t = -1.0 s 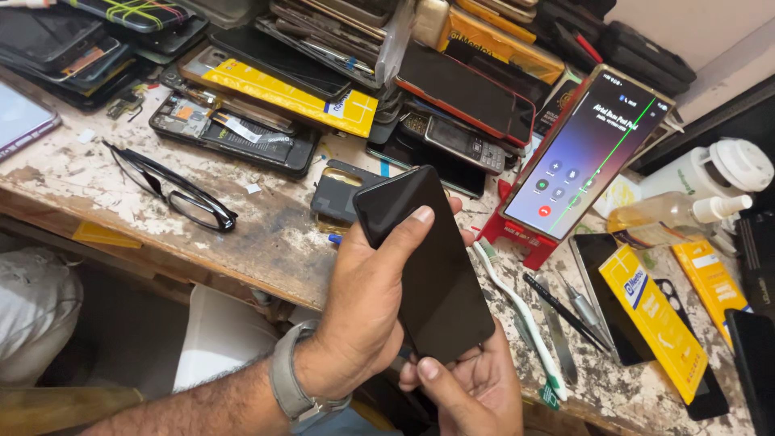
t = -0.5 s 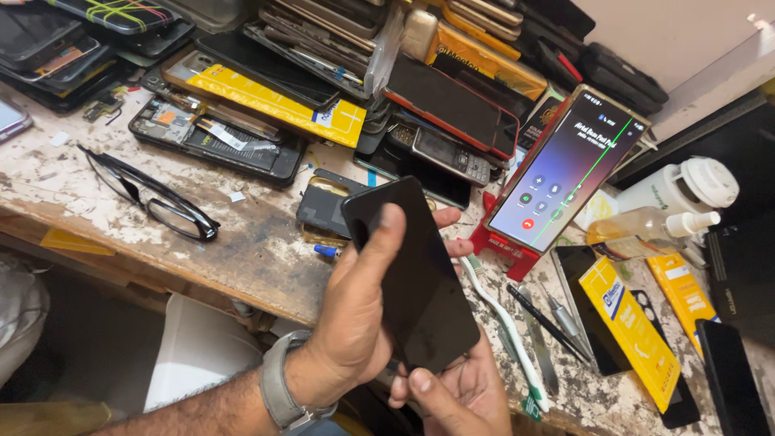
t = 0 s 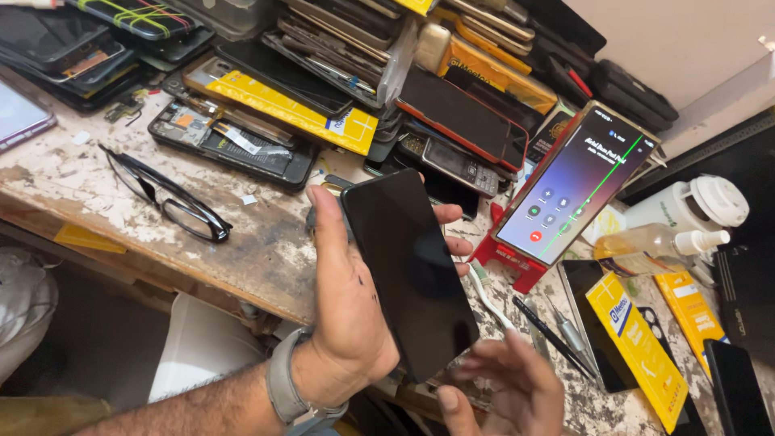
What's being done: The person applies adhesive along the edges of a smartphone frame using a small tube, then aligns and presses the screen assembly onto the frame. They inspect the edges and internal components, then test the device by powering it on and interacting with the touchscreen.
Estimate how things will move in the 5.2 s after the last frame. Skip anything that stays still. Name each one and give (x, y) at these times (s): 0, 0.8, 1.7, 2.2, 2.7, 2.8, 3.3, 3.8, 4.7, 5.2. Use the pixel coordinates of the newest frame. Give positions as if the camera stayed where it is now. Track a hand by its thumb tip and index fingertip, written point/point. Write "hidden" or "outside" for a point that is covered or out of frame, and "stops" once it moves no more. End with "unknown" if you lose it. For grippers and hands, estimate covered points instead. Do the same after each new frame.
black smartphone: (409, 274) (418, 275) (414, 280) (418, 281) (417, 303) (414, 305) (413, 312) (435, 372) (441, 381) (445, 381)
left hand: (311, 192)/(424, 189) (331, 186)/(424, 200) (325, 195)/(441, 219) (336, 200)/(456, 205) (433, 283)/(464, 228) (432, 286)/(461, 230) (433, 294)/(469, 260) (462, 370)/(495, 335) (464, 380)/(486, 355) (468, 378)/(479, 376)
right hand: (444, 384)/(504, 334) (434, 373)/(442, 367) (409, 384)/(456, 333) (447, 370)/(454, 341) (476, 341)/(463, 331) (472, 344)/(461, 336) (462, 352)/(458, 347) (515, 336)/(524, 289) (469, 328)/(465, 294) (464, 322)/(455, 302)

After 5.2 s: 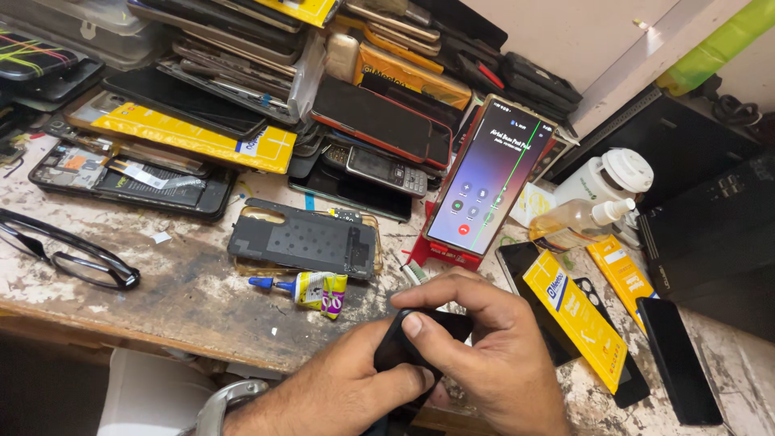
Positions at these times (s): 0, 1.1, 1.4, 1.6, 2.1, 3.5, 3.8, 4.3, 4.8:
black smartphone: (402, 385) (379, 355) (379, 359) (378, 359) (360, 331) (328, 135) (332, 146) (326, 151) (314, 138)
left hand: (425, 377)/(437, 373) (399, 336)/(435, 283) (401, 343)/(430, 272) (400, 342)/(430, 274) (376, 301)/(398, 229) (339, 107)/(358, 79) (337, 117)/(361, 97) (333, 121)/(354, 97) (319, 109)/(337, 83)
right hand: (412, 323)/(403, 305) (461, 297)/(453, 270) (449, 290)/(443, 281) (449, 290)/(443, 284) (442, 331)/(441, 300) (463, 284)/(478, 244) (444, 289)/(451, 244) (466, 257)/(486, 212) (499, 246)/(536, 204)

